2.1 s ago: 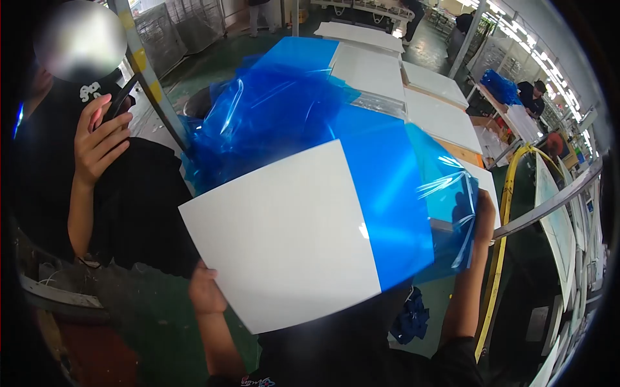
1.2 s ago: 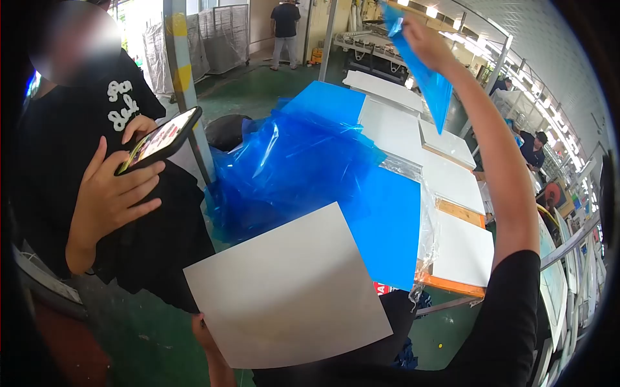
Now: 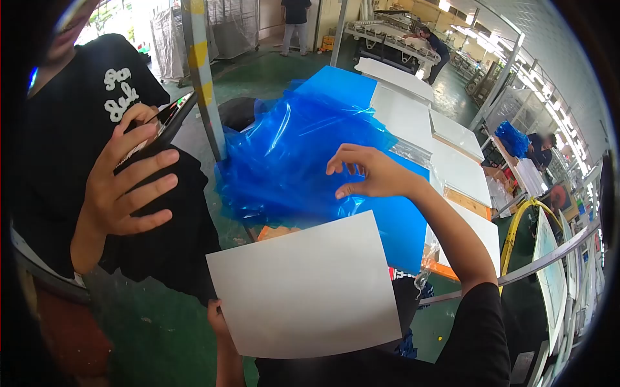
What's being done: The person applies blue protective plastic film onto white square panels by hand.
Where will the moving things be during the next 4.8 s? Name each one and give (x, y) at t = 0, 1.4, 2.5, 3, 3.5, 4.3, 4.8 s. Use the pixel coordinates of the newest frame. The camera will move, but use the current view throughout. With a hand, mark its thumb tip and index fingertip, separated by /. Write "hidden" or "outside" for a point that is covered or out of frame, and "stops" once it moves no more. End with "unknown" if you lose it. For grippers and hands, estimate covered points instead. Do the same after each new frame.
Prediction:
white square panel: (305, 292) (249, 327) (265, 319) (273, 302) (269, 298) (328, 253) (458, 217)
blue plastic film piece: hidden (325, 248) (325, 234) (379, 310) (340, 68) hidden hidden
left hand: (217, 298)/(229, 296) (185, 339)/(197, 328) (190, 339)/(200, 330) (202, 313)/(217, 306) (201, 317)/(214, 305) (210, 290)/(233, 273) (445, 214)/(453, 210)
right hand: (339, 198)/(335, 175) (328, 244)/(330, 241) (323, 228)/(326, 226) (404, 286)/(402, 283) (391, 67)/(386, 66) (444, 149)/(430, 148) (493, 254)/(489, 246)

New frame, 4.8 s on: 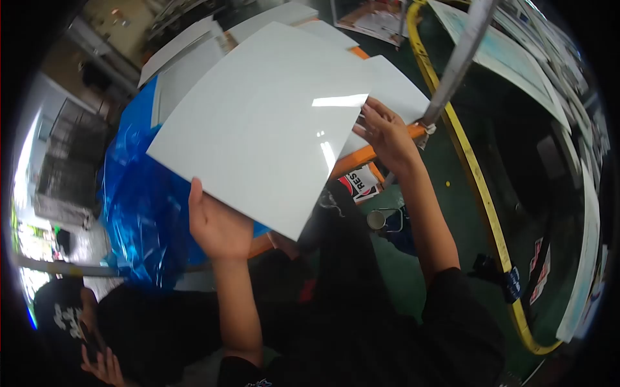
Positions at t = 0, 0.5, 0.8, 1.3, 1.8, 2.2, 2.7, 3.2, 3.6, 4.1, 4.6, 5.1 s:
white square panel: (266, 124) (347, 97) (357, 102) (357, 103) (352, 104) (332, 117) stops
white square panel: (222, 181) (222, 181) (222, 181) (222, 181) (222, 181) (222, 181) (222, 181) (219, 181) (223, 178) (254, 269) (216, 290) (218, 294)
blue plastic film sheet: (222, 181) (222, 181) (222, 181) (222, 181) (222, 181) (222, 181) (222, 181) (219, 181) (223, 178) (301, 204) (330, 101) (199, 9)
left hand: (193, 184)/(215, 153) (323, 149)/(292, 137) (343, 157)/(318, 131) (328, 171)/(323, 158) (325, 172)/(323, 163) (295, 251)/(294, 244) (235, 276)/(236, 266) (216, 256)/(221, 232) (230, 237)/(219, 220) (219, 335)/(205, 304) (183, 367)/(164, 349) (179, 368)/(167, 352)
right hand: (364, 108)/(356, 100) (400, 114)/(398, 111) (409, 118)/(407, 118) (407, 119)/(406, 119) (403, 128)/(406, 130) (281, 232)/(271, 221) (235, 241)/(232, 239) (222, 223)/(208, 225) (223, 224)/(211, 226) (263, 170)/(253, 175) (301, 38)/(296, 43) outside

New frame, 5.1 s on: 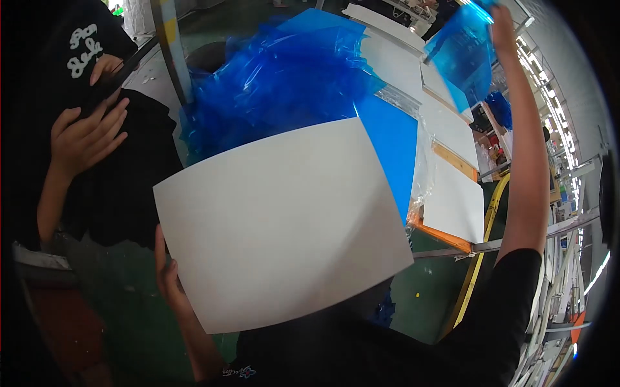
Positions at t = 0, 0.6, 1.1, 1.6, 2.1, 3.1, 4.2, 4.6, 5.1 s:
white square panel: (283, 225) (278, 235) (291, 242) (342, 232) (450, 185) (458, 203) (466, 207) (466, 207) (469, 202)
blue plastic film sheet: (463, 56) (302, 27) (306, 49) stops
left hand: (171, 262)/(161, 225) (173, 269)/(165, 231) (184, 266)/(177, 227) (240, 256)/(228, 208) (440, 186)/(435, 155) (455, 180)/(443, 165) (427, 226)/(441, 189) stops
right hand: (486, 9)/(487, 3) (281, 52)/(270, 42) (280, 99)/(274, 85) (460, 253)/(455, 245) (436, 270)/(428, 266) (484, 231)/(489, 227) (485, 235)/(484, 233) (484, 233)/(489, 231) (525, 259)/(523, 253)

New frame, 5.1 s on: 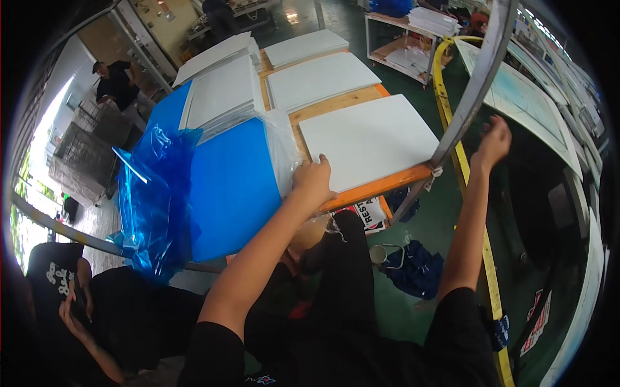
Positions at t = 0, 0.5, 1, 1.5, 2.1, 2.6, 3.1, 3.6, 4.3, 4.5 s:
left hand: (335, 198)/(319, 156) (329, 194)/(324, 170) (328, 185)/(327, 166) (305, 195)/(300, 169) (316, 153)/(332, 152) (311, 158)/(330, 155) (309, 160)/(328, 158) (306, 161)/(324, 158) (306, 160)/(327, 158) (299, 164)/(319, 162)
right hand: (502, 122)/(495, 117) (299, 126)/(302, 114) (293, 119)/(302, 117) (301, 111)/(308, 111) (313, 108)/(314, 110) (311, 107)/(312, 107) (302, 108)/(307, 112) stops

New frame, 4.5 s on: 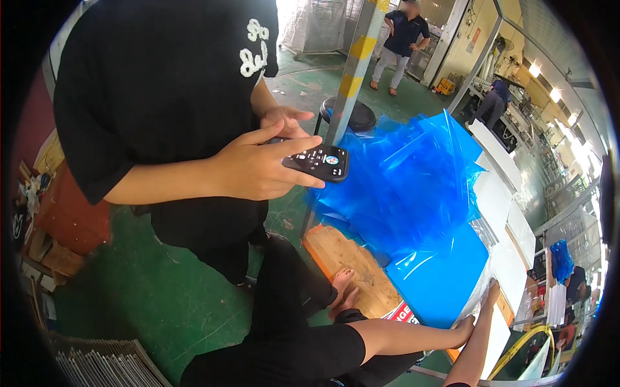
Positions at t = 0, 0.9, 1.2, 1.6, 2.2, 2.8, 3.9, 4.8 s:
white square panel: (443, 273) (443, 273) (443, 273) (443, 273) (443, 273) (443, 273) (453, 271) (435, 330)
blue plastic film sheet: (443, 273) (443, 273) (443, 273) (443, 273) (443, 273) (443, 273) (452, 271) (456, 347)
left hand: (474, 315)/(471, 321) (473, 315)/(474, 323) (474, 317)/(471, 323) (453, 336)/(465, 326) (394, 332)/(394, 332) (409, 314)/(410, 313) (432, 303)/(435, 300) (401, 337)/(413, 317)
right hand: (493, 278)/(488, 280) (493, 278)/(491, 280) (491, 277)/(491, 278) (489, 280)/(488, 278) (502, 276)/(506, 272) (419, 319)/(426, 311) (443, 318)/(448, 305) (477, 380)/(483, 371)

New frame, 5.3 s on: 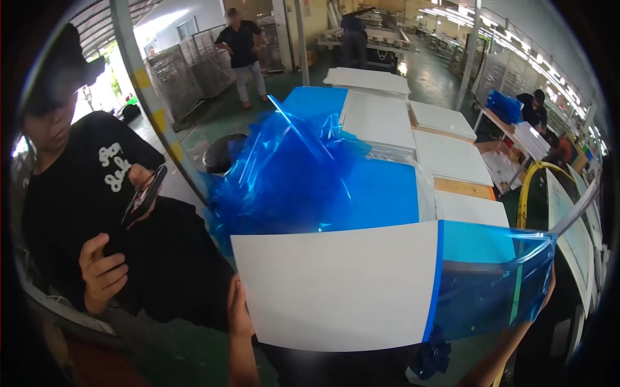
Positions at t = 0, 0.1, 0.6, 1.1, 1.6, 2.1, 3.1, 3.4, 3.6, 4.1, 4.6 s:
white square panel: (334, 288) (325, 292) (303, 291) (298, 295) (309, 300) (330, 276) (477, 214) (473, 225) (475, 229) stops
blue plastic film sheet: (492, 276) (501, 249) (411, 76) (276, 85) (301, 135) stops
left hand: (237, 282)/(250, 269) (224, 290)/(234, 276) (207, 308)/(212, 292) (208, 313)/(218, 300) (216, 311)/(228, 300) (229, 300)/(247, 285) (460, 272)/(451, 250) (451, 268)/(444, 243) (451, 268)/(444, 244) (450, 266)/(444, 247) (451, 265)/(447, 250)
right hand: (544, 271)/(549, 258) (550, 228)/(550, 214) (351, 22)/(349, 20) (232, 130)/(222, 124) (253, 190)/(247, 177) (456, 267)/(442, 265) (505, 251)/(500, 252) (496, 258)/(491, 258) (494, 259)/(489, 258) (496, 257)/(489, 258) (495, 259)/(491, 266)

